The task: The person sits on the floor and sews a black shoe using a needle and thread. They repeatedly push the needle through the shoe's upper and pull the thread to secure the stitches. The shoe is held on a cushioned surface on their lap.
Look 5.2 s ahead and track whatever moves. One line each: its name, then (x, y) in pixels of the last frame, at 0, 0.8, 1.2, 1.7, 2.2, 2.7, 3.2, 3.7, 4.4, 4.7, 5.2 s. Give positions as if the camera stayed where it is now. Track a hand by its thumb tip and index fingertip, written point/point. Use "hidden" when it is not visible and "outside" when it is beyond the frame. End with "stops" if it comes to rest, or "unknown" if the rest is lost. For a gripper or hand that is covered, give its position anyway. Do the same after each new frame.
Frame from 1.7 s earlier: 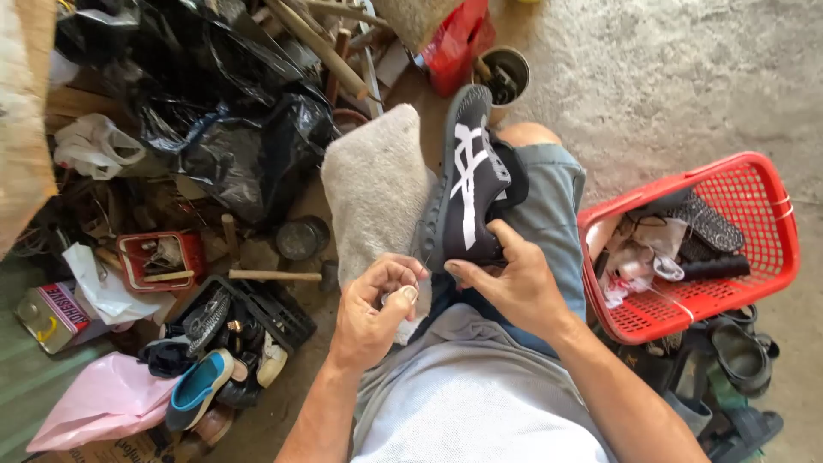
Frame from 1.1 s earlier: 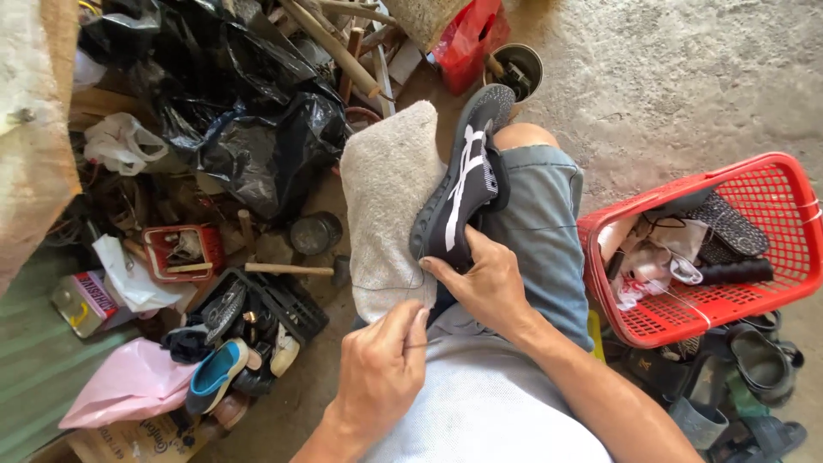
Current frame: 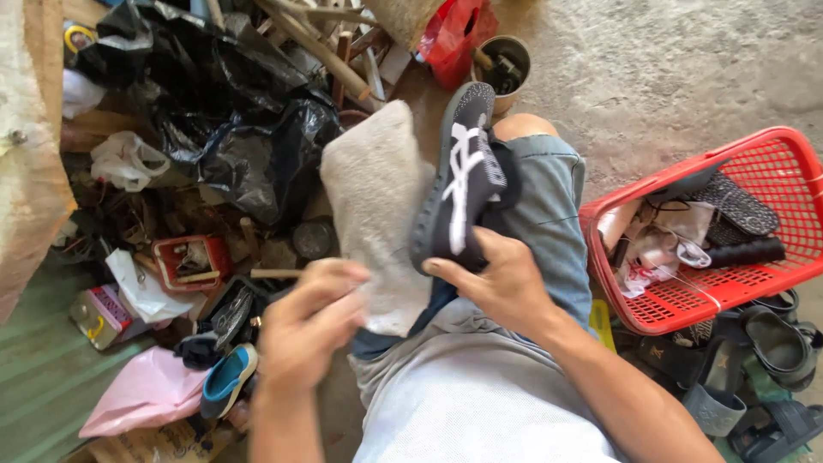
black sneaker with white stripes: (463, 183) (458, 180) (458, 180) (466, 174) (465, 166) (462, 173) (452, 165) stops
sewing awl needle: hidden hidden hidden (440, 305) (451, 301) (425, 270) (400, 240) (404, 238) (413, 235) (399, 243) (390, 253)
black thread: hidden (384, 268) (553, 225) (576, 209) (566, 211) (492, 223) (397, 240) stops
left hand: (363, 302)/(363, 310) (292, 293)/(277, 276) (411, 279)/(428, 269) (444, 274)/(463, 250) (449, 267)/(473, 247) (374, 273)/(376, 246) (380, 282)/(387, 252) (377, 277)/(393, 244) (391, 278)/(409, 236) (391, 264)/(415, 229) (398, 262)/(418, 227)
right hand: (428, 265)/(462, 266) (510, 244)/(538, 258) (643, 171)/(649, 190) (692, 132)/(710, 167) (630, 156)/(634, 178) (472, 287)/(480, 229) (429, 241)/(447, 246) (425, 237)/(446, 244) (427, 239)/(442, 241) (430, 238)/(434, 230) (431, 234)/(442, 237)

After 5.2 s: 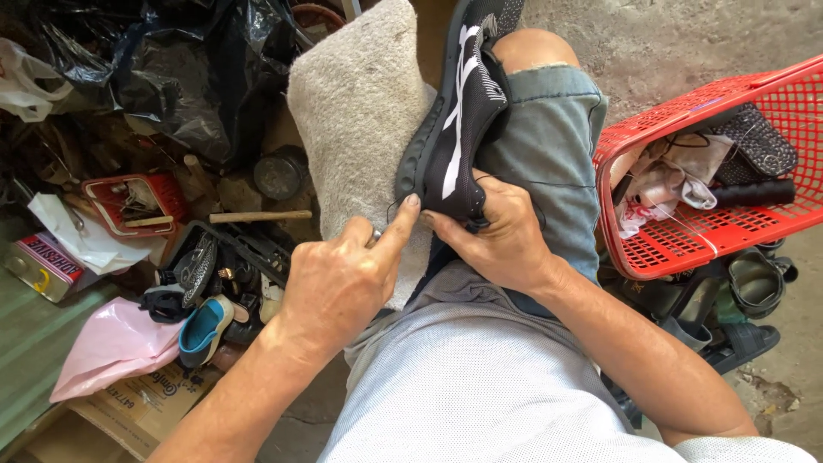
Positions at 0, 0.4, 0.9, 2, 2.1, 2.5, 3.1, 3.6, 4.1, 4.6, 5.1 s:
black sneaker with white stripes: (460, 111) (459, 121) (464, 119) (428, 149) (432, 144) (443, 133) (441, 124) (437, 110) (451, 117) (451, 117) (441, 120)
sewing awl needle: (378, 234) (385, 231) hidden (348, 241) (355, 236) (361, 222) (369, 203) (286, 236) (315, 251) (358, 271) (316, 303)
black thread: (390, 210) (390, 210) hidden (513, 279) (527, 314) (458, 279) (389, 244) (349, 223) (372, 219) (333, 222) (318, 254)
left hand: (388, 243)/(413, 201) (388, 244)/(419, 211) (393, 238)/(418, 208) (348, 253)/(334, 264) (356, 249)/(340, 259) (367, 242)/(354, 239) (371, 213)/(354, 212) (333, 246)/(263, 256) (360, 245)/(325, 261) (360, 258)/(359, 243) (355, 291)/(362, 289)
right hand: (430, 212)/(444, 216) (432, 220)/(428, 211) (435, 223)/(430, 212) (556, 307)/(552, 301) (624, 354)/(612, 352) (449, 197)/(432, 193) (457, 194)/(428, 186) (468, 167)/(442, 157) (653, 71)/(675, 82) (466, 219)/(463, 191) (409, 244)/(414, 214)

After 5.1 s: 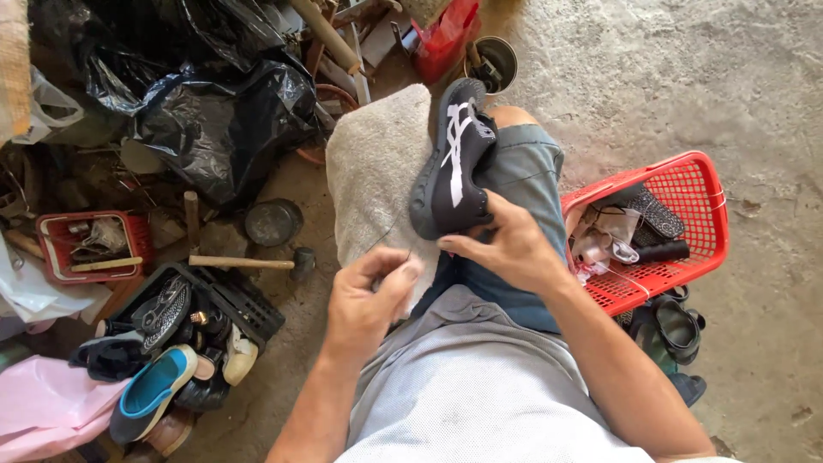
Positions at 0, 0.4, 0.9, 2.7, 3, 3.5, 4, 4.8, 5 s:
sewing awl needle: (378, 282) (396, 327) (329, 294) hidden (413, 258) (407, 254) (431, 258) (400, 266) (399, 260)
black thread: (383, 237) (399, 234) (401, 240) (381, 260) (424, 234) (533, 168) (532, 171) hidden hidden
left hand: (417, 269)/(422, 267) (413, 293)/(401, 335) (363, 268)/(364, 289) (221, 352)/(204, 349) (431, 251)/(419, 214) (433, 241)/(444, 223) (446, 243)/(456, 225) (424, 247)/(426, 226) (421, 239)/(409, 212)
right hand: (447, 243)/(453, 217) (425, 228)/(461, 233) (501, 214)/(505, 182) (642, 115)/(648, 118) (513, 200)/(511, 175) (584, 155)/(565, 172) (576, 100)/(576, 131) (484, 229)/(483, 205) (458, 217)/(460, 208)

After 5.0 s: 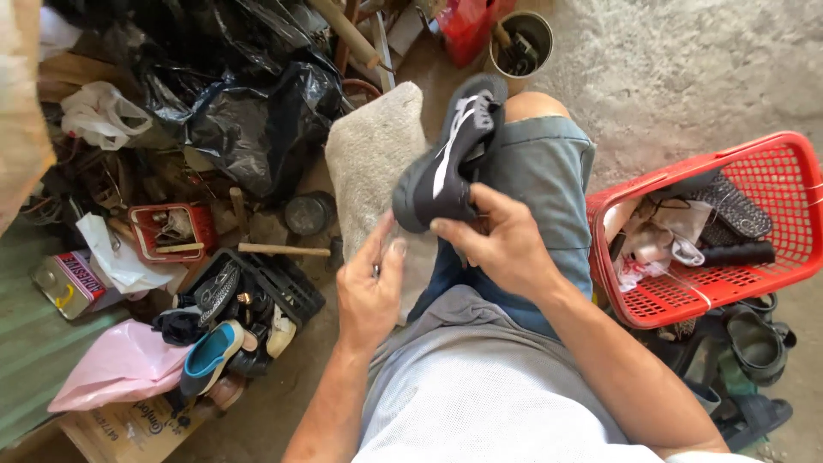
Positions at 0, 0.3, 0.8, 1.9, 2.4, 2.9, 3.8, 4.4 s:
black sneaker with white stripes: (447, 159) (449, 157) (450, 144) (451, 137) (449, 132) (446, 132) (443, 138) (432, 155)
sewing awl needle: (377, 268) (380, 256) (397, 205) (409, 193) (375, 218) (378, 218) (366, 215) (358, 212)
black thread: hidden hidden (378, 193) (378, 193) (378, 193) (378, 193) (378, 193) (360, 264)
left hand: (397, 248)/(391, 219) (399, 235)/(394, 203) (384, 253)/(384, 214) (363, 235)/(406, 194) (366, 225)/(411, 189) (387, 221)/(410, 191) (403, 211)/(411, 186) (349, 223)/(349, 221)
right hand: (440, 225)/(442, 216) (431, 214)/(431, 202) (422, 203)/(439, 207) (424, 202)/(434, 205) (424, 198)/(429, 201) (422, 197)/(427, 204) (427, 210)/(432, 207) (599, 191)/(578, 199)

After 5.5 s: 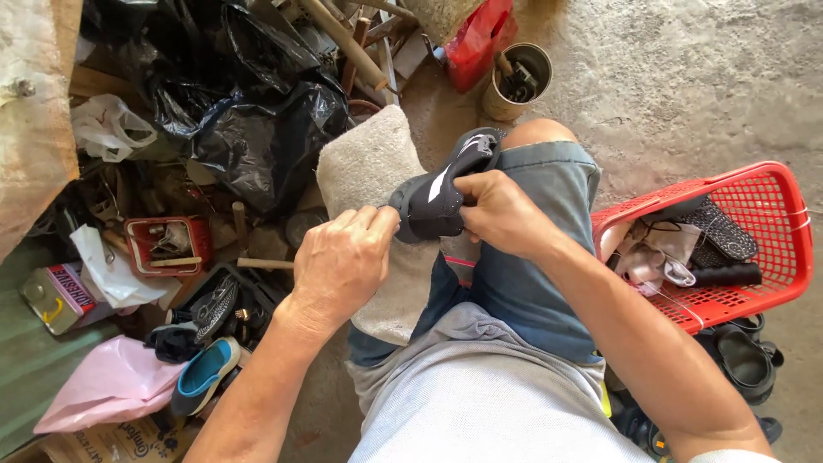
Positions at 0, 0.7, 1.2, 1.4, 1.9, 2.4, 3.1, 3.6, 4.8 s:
black sneaker with white stripes: (445, 190) (451, 191) (448, 193) (463, 197) (471, 194) (465, 193) (452, 181) (475, 184) (475, 184)
sewing awl needle: hidden (401, 224) (288, 256) (338, 270) (358, 250) (411, 182) (358, 243) (303, 307) (439, 238)
black thread: hidden hidden (374, 242) (383, 260) (407, 256) (406, 263) (424, 254) (421, 253) (421, 208)
left hand: (383, 228)/(384, 234) (404, 228)/(383, 236) (337, 269)/(269, 283) (377, 278)/(320, 282) (391, 242)/(389, 245) (450, 183)/(450, 179) (412, 306)/(391, 355) (348, 282)/(338, 293) (422, 223)/(411, 217)
right hand: (458, 216)/(438, 203) (474, 216)/(454, 209) (471, 204)/(450, 194) (506, 198)/(489, 179) (534, 201)/(544, 162) (446, 241)/(470, 160) (421, 233)/(431, 182) (517, 263)/(517, 212) (611, 183)/(625, 158)

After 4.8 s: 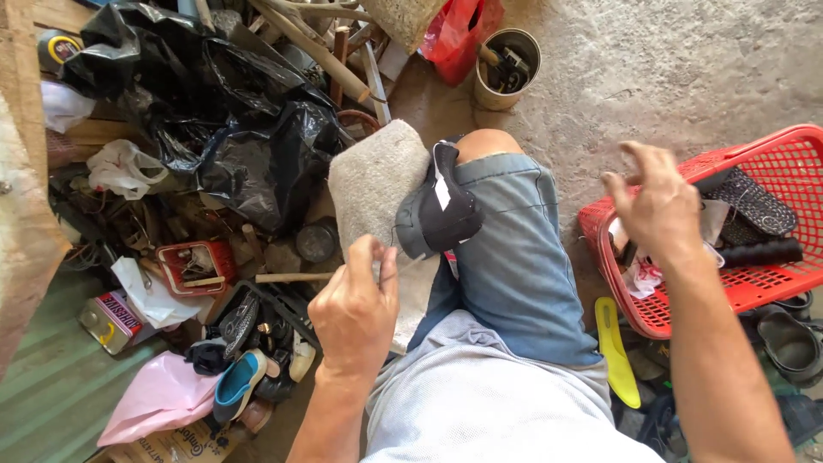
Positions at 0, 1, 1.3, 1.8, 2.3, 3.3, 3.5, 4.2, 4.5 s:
black sneaker with white stripes: (438, 206) (438, 206) (438, 206) (447, 193) (449, 180) (422, 217) (419, 213) (426, 213) (428, 215)
sewing awl needle: (409, 262) (372, 275) (362, 278) (431, 293) (424, 282) (392, 254) (386, 249) (395, 246) (398, 244)
black thread: (396, 229) (376, 254) (383, 238) (546, 188) (535, 208) (363, 249) stops
left hand: (392, 249)/(378, 246) (223, 349)/(218, 341) (369, 262)/(358, 234) (436, 269)/(448, 249) (432, 261)/(443, 245) (362, 304)/(357, 269) (365, 296)/(374, 263) (368, 293)/(388, 251) (348, 287)/(392, 249)
right hand: (605, 176)/(620, 147) (513, 230)/(537, 241) (571, 180)/(559, 203) (629, 88)/(635, 111) (607, 130)/(613, 149) (414, 255)/(436, 247) (412, 253)/(440, 259) (414, 256)/(437, 264) (415, 257)/(428, 262)

